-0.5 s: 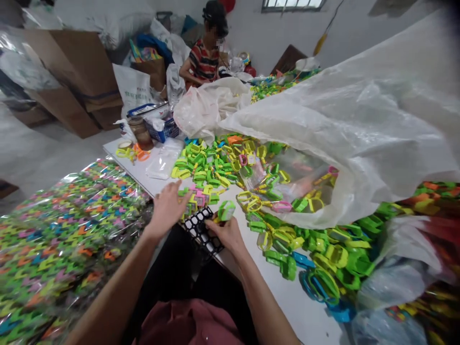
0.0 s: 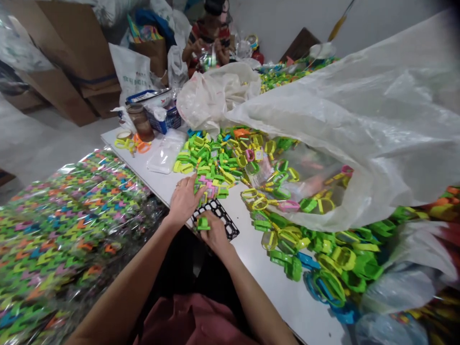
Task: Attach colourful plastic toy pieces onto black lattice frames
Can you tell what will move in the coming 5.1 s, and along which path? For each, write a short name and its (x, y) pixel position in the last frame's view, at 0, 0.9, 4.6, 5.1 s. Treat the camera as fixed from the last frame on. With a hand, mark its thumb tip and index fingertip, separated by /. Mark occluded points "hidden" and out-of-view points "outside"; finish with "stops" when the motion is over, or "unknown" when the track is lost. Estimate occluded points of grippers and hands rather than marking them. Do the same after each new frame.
black lattice frame: (218, 218) (219, 220) (204, 224) (218, 213)
pink toy watch: (288, 205) (288, 205) (222, 206) (198, 201)
left hand: (201, 187)/(194, 176) (204, 187)/(196, 177) (195, 197)/(201, 191) (204, 203)/(203, 193)
right hand: (196, 226)/(194, 221) (198, 232)/(195, 225) (220, 210)/(218, 209) (195, 212)/(192, 203)

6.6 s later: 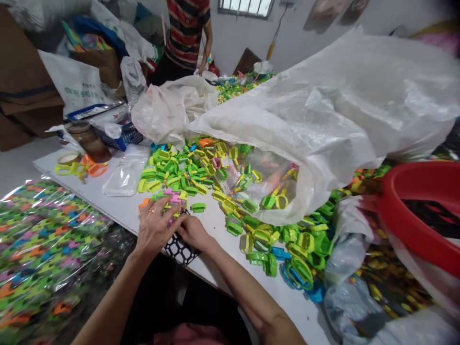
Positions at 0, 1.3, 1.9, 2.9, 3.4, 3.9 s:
yellow toy watch: hidden (185, 214) (172, 213) (172, 213) hidden hidden
lime green toy watch: hidden hidden hidden hidden (234, 181) (189, 211)

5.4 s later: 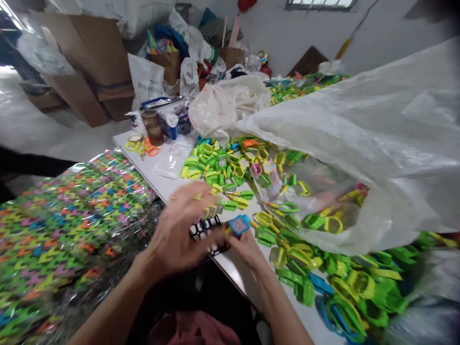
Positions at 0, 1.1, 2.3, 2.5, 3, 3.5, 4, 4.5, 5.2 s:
black lattice frame: hidden (230, 226) (224, 228) (224, 228) (224, 228) (222, 228) (214, 230) (225, 223) (216, 232)
blue toy watch: hidden (211, 218) (220, 215) (220, 215) (220, 215) (220, 215) (220, 215) (220, 215) hidden
pink toy watch: (257, 170) (257, 170) (245, 212) (233, 236) (234, 234) (242, 223) (212, 209) stops
green toy watch: hidden hidden hidden hidden hidden hidden hidden (247, 187) (232, 213)

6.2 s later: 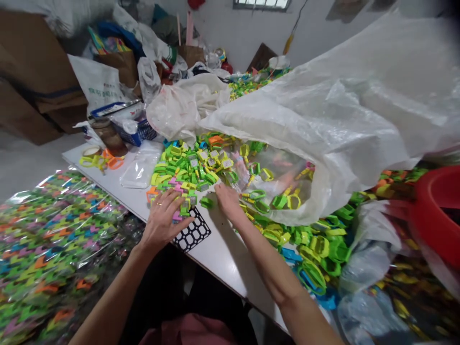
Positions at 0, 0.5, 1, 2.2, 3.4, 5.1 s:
black lattice frame: (192, 231) (192, 231) (187, 235) (189, 231) (184, 234) (192, 217)
yellow toy watch: (222, 210) (222, 222) (207, 204) hidden hidden hidden
green toy watch: hidden hidden hidden (215, 233) (196, 207) hidden
left hand: (191, 212)/(187, 195) (197, 211)/(195, 200) (199, 215)/(195, 199) (196, 207)/(195, 198) (201, 217)/(204, 201) (169, 193)/(174, 184)
right hand: (216, 193)/(214, 195) (228, 237)/(228, 238) (194, 218)/(194, 219) (218, 239)/(215, 238) (196, 217)/(193, 212) (169, 232)/(170, 228)

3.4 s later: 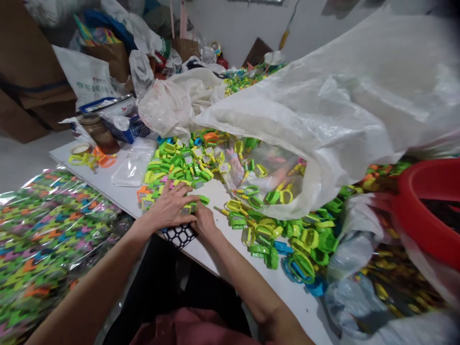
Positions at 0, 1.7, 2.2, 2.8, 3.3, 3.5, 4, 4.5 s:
black lattice frame: (178, 234) (186, 217) (184, 225) (184, 225) (192, 219) (190, 213) (187, 222) (185, 222)
green toy watch: hidden (224, 221) (224, 219) (225, 216) (183, 222) (179, 218) (177, 218) hidden
left hand: (196, 216)/(198, 200) (163, 193)/(168, 184) (175, 212)/(181, 203) (174, 213)/(181, 204) (180, 218)/(186, 204) (182, 215)/(184, 206) (181, 215)/(182, 207) (183, 219)/(187, 210)
right hand: (191, 216)/(188, 211) (164, 232)/(165, 228) (217, 217)/(215, 219) (211, 218)/(214, 218) (180, 228)/(175, 220) (181, 227)/(173, 226) (215, 157)/(215, 158) unknown

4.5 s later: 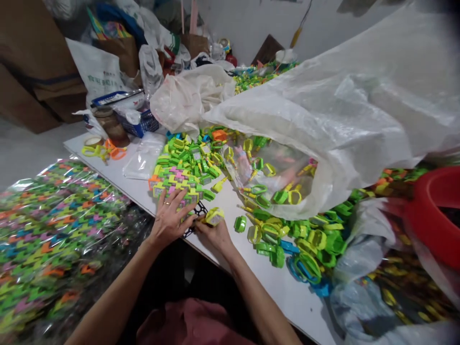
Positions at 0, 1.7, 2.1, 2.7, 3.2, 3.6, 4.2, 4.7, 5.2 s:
black lattice frame: (195, 216) (193, 211) (193, 211) (193, 211) (193, 211) (193, 211) (184, 219) (193, 208) (189, 217)
orange toy watch: hidden (213, 128) (229, 154) (223, 178) (217, 206) (193, 232) (199, 205) (195, 220) (190, 270)
yellow toy watch: hidden hidden (233, 168) (215, 232) stops
left hand: (192, 213)/(196, 204) (197, 212)/(199, 207) (197, 209)/(198, 204) (191, 205)/(194, 197) (197, 210)/(197, 198) (187, 203)/(188, 192) (192, 209)/(194, 197) (192, 205)/(192, 202) (193, 205)/(192, 202)

